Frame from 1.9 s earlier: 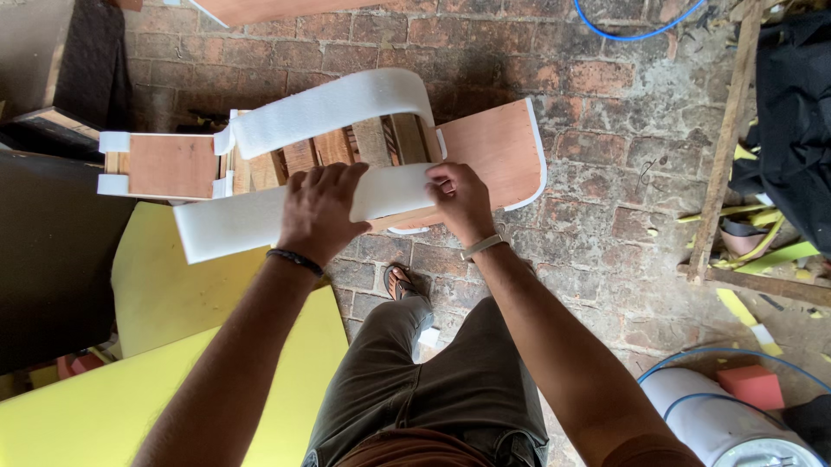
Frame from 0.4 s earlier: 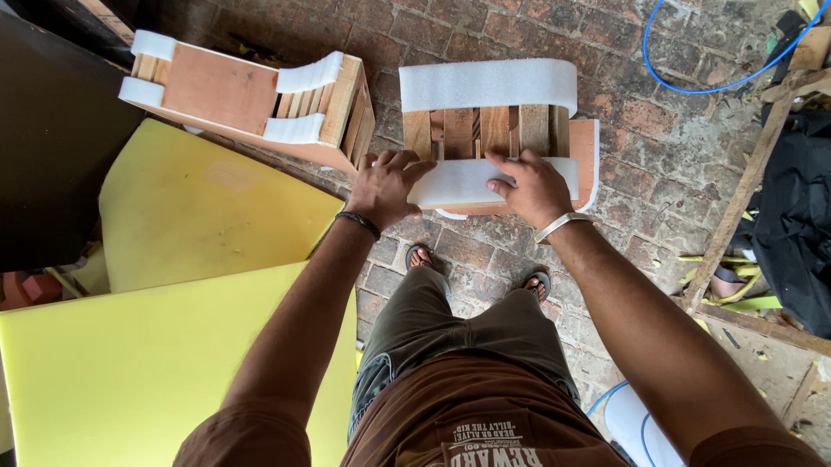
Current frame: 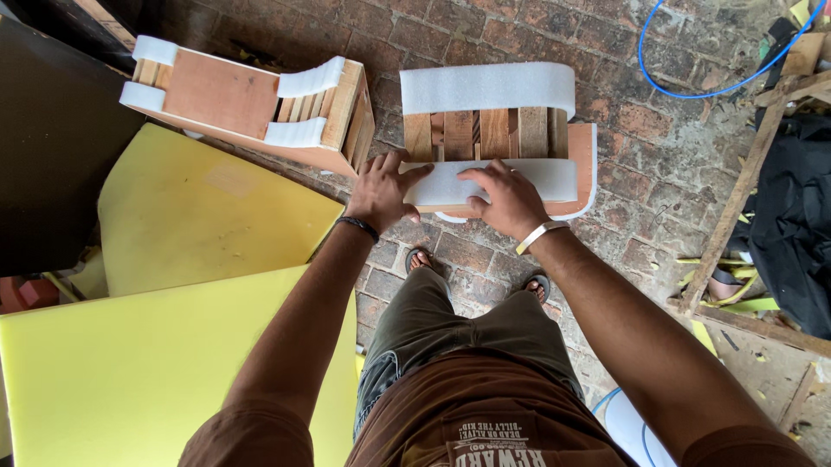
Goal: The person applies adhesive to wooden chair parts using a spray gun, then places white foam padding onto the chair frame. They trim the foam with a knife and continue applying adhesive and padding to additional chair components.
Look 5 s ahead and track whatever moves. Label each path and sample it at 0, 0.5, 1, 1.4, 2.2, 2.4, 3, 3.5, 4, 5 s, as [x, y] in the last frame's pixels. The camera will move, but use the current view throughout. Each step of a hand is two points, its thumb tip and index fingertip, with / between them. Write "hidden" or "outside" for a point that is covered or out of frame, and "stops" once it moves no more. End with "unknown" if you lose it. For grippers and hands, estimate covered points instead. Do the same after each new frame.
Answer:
white foam strip: [467, 183] [469, 183] [485, 177] [473, 187] [491, 178] [492, 179] [485, 178] [485, 177] [478, 172] [472, 177]
long metal knife blade: hidden hidden hidden hidden outside outside [658, 201] [425, 172] [371, 141] [447, 248]
left hand: [416, 222]/[431, 165] [453, 239]/[441, 165] [486, 240]/[493, 169] [528, 246]/[565, 182] [546, 245]/[559, 168] [558, 248]/[558, 176] [468, 267]/[442, 226] [391, 210]/[389, 153] [386, 206]/[395, 158] [426, 174]/[421, 125]
right hand: [475, 195]/[465, 172] [471, 195]/[464, 174] [580, 174]/[570, 171] [571, 165]/[553, 175] outside outside [696, 286]/[704, 253] [448, 200]/[448, 177] [386, 168]/[394, 157] [469, 271]/[471, 283]

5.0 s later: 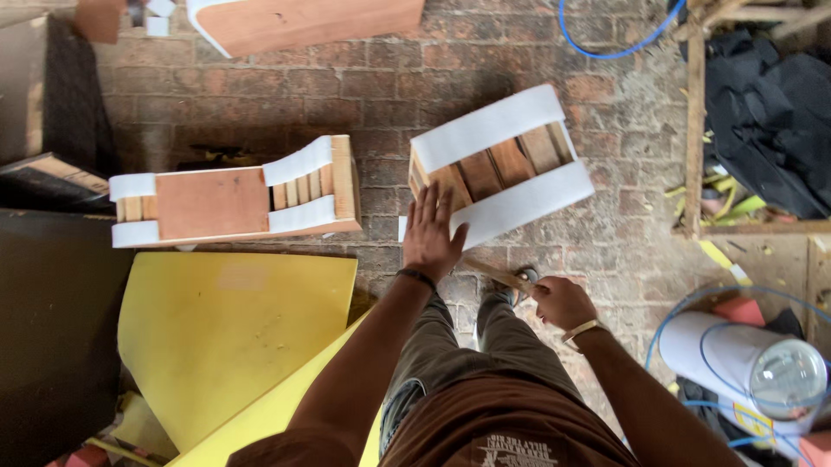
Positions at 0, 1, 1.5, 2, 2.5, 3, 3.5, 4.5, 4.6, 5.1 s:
wooden chair frame with curved slatted top: [493, 169] [474, 179] [431, 215] [417, 246] [449, 238] [523, 157] [532, 142] stops
white foam strip: [506, 210] [529, 195] [470, 246] [452, 268] [464, 283] [476, 210] [495, 185] [488, 192] stops
long metal knife blade: [500, 275] [555, 100] [535, 127] [495, 141] [564, 122] [619, 52] [552, 106] [476, 128] stops
left hand: [467, 222]/[447, 183] [490, 185]/[440, 169] [384, 221]/[354, 227] [351, 237]/[325, 254] [346, 256]/[338, 255] [427, 183]/[435, 194] [477, 140]/[461, 128] [481, 148]/[472, 129] stops
right hand: [529, 289]/[533, 297] [566, 154]/[560, 163] [537, 172]/[524, 173] [499, 173]/[491, 179] [559, 165]/[551, 164] [614, 100]/[617, 107] [564, 151]/[564, 158] [499, 176]/[496, 152] stops

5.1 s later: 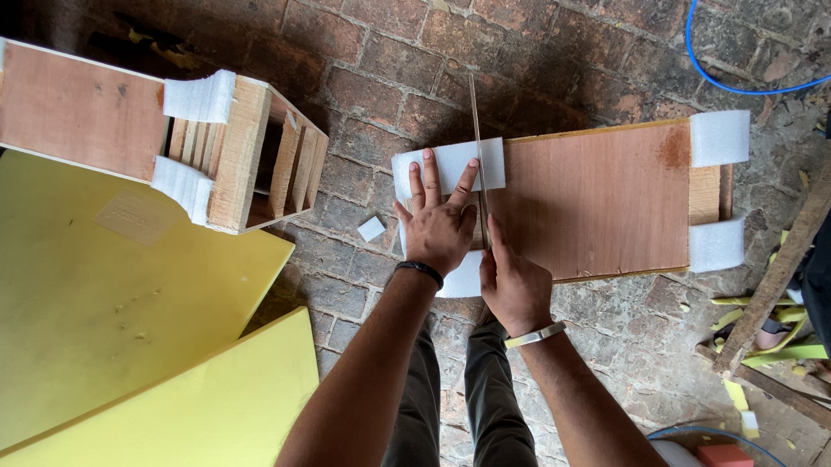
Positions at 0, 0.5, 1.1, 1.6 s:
white foam strip: [461, 276] [466, 272] [474, 274] [478, 273]
long metal knife blade: [479, 156] [481, 180] [486, 256] [488, 260]
left hand: [474, 205]/[475, 163] [469, 207]/[474, 163] [475, 260]/[468, 179] [480, 263]/[455, 193]
right hand: [485, 252]/[496, 214] [485, 275]/[495, 237] [491, 353]/[503, 316] [497, 358]/[507, 318]

